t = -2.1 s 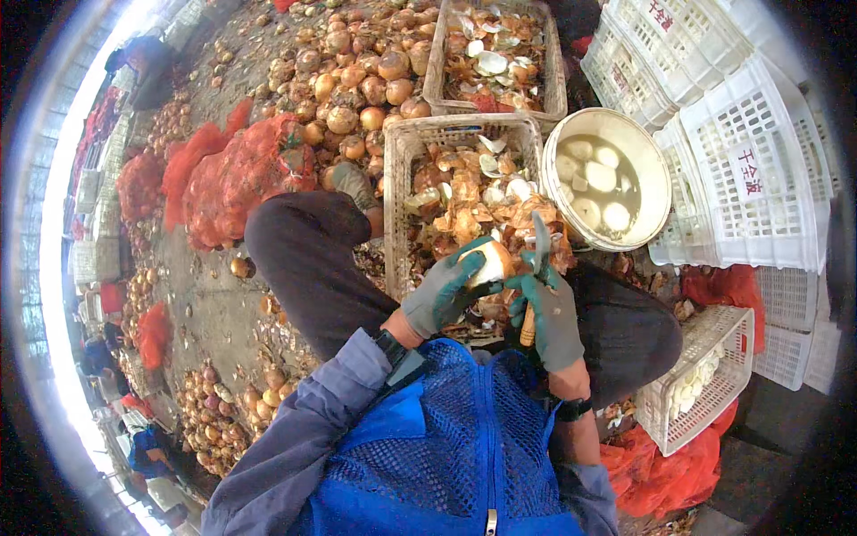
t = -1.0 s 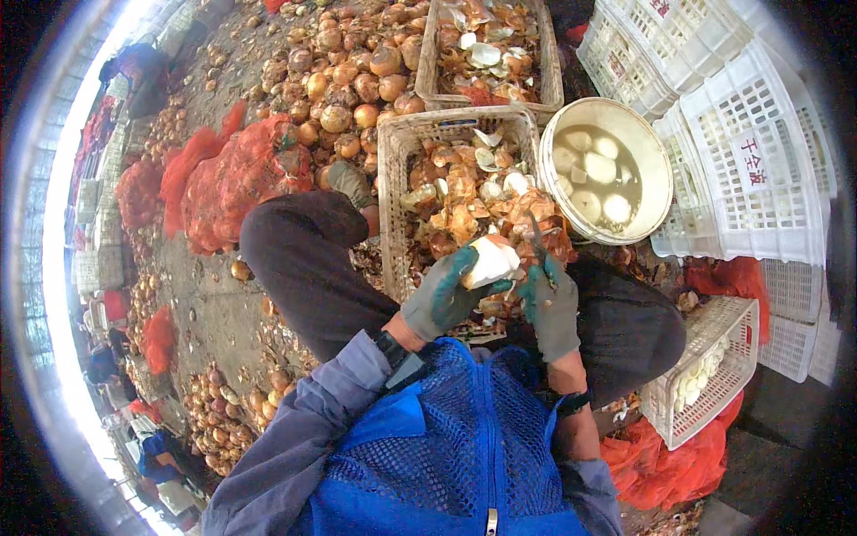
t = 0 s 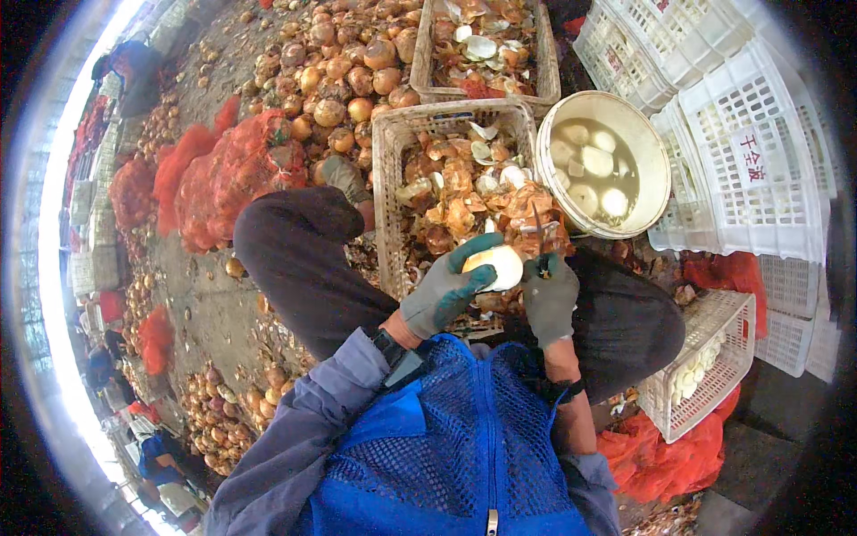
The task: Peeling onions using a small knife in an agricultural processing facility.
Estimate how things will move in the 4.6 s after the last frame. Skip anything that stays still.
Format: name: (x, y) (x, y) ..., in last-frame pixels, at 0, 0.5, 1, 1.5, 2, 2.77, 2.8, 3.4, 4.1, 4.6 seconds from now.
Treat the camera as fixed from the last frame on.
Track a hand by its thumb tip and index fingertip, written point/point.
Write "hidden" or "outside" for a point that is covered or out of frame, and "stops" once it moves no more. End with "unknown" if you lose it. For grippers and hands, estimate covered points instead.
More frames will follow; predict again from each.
small knife with wooden handle: (542, 252) (535, 261) (541, 254) (548, 249) (530, 255) (558, 253) (554, 252) (573, 266) (580, 263) (555, 266)
partly peeled white onion: (493, 268) (495, 263) (490, 266) (482, 260) (495, 265) (485, 263) (481, 263) (453, 283) (465, 296) (479, 281)
left hand: (494, 268)/(501, 241) (482, 250)/(500, 236) (495, 262)/(489, 236) (476, 252)/(493, 242) (500, 269)/(496, 234) (487, 267)/(486, 236) (485, 267)/(486, 235) (426, 283)/(474, 245) (449, 306)/(481, 253) (487, 309)/(483, 237)
right hand: (528, 275)/(533, 262) (514, 279)/(524, 270) (520, 268)/(527, 258) (527, 254)/(523, 261) (518, 274)/(517, 247) (526, 259)/(536, 258) (524, 261)/(534, 260) (573, 261)/(556, 263) (551, 266)/(545, 264) (542, 285)/(549, 265)

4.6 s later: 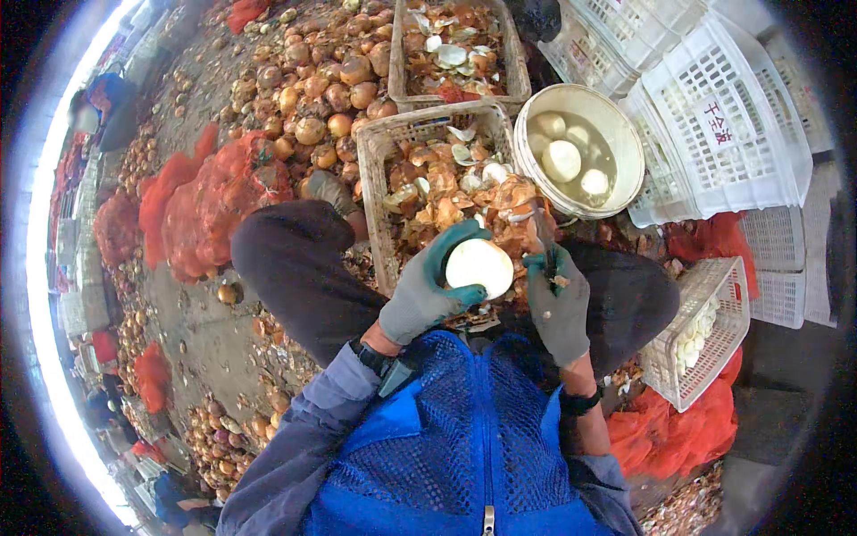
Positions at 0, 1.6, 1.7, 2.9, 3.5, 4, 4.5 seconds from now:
small knife with wooden handle: (546, 248) (545, 283) (547, 281) (530, 279) (539, 259) (530, 251) (523, 249)
partly peeled white onion: (478, 269) (489, 278) (489, 277) (640, 120) hidden hidden hidden
left hand: (489, 294)/(476, 228) (488, 286)/(481, 238) (484, 282)/(486, 237) (634, 137)/(641, 92) outside (327, 183)/(322, 181) (369, 196)/(351, 201)
right hand: (537, 267)/(540, 247) (535, 299)/(547, 258) (539, 295)/(546, 260) (520, 269)/(516, 262) (527, 279)/(521, 276) (516, 260)/(513, 251) (515, 263)/(516, 253)

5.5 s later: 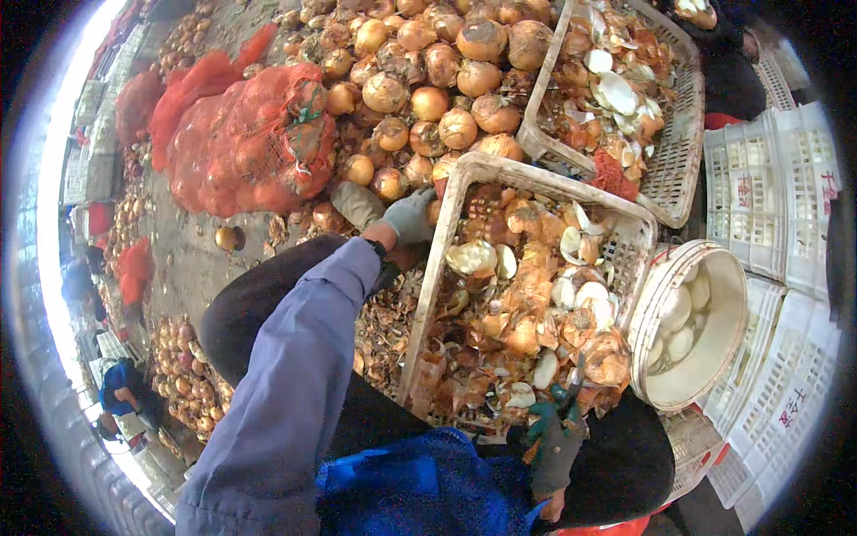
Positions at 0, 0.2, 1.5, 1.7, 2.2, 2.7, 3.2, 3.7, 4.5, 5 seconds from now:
small knife with wooden handle: (565, 402) (570, 402) (564, 397) (563, 399) (567, 372) (524, 406) (478, 345) (499, 326) (453, 332) (452, 317)
large brown-skinned onion: (439, 212) (446, 205) (420, 178) (429, 165) (438, 226) (500, 397) (427, 322) (400, 300) (406, 308) (413, 307)
left hand: (441, 230)/(435, 190) (453, 214)/(438, 190) (427, 170)/(415, 163) (421, 160)/(426, 154) (407, 224)/(437, 199) (483, 418)/(503, 348) (426, 331)/(412, 277) (391, 299)/(390, 267) (415, 310)/(397, 267) (423, 311)/(398, 266)
right hand: (548, 409)/(552, 397) (550, 410)/(554, 396) (543, 409)/(546, 395) (543, 411)/(545, 398) (552, 386)/(543, 368) (555, 369)/(530, 343) (450, 366)/(457, 339) (476, 351)/(477, 318) (439, 355)/(460, 315) (443, 350)/(463, 308)

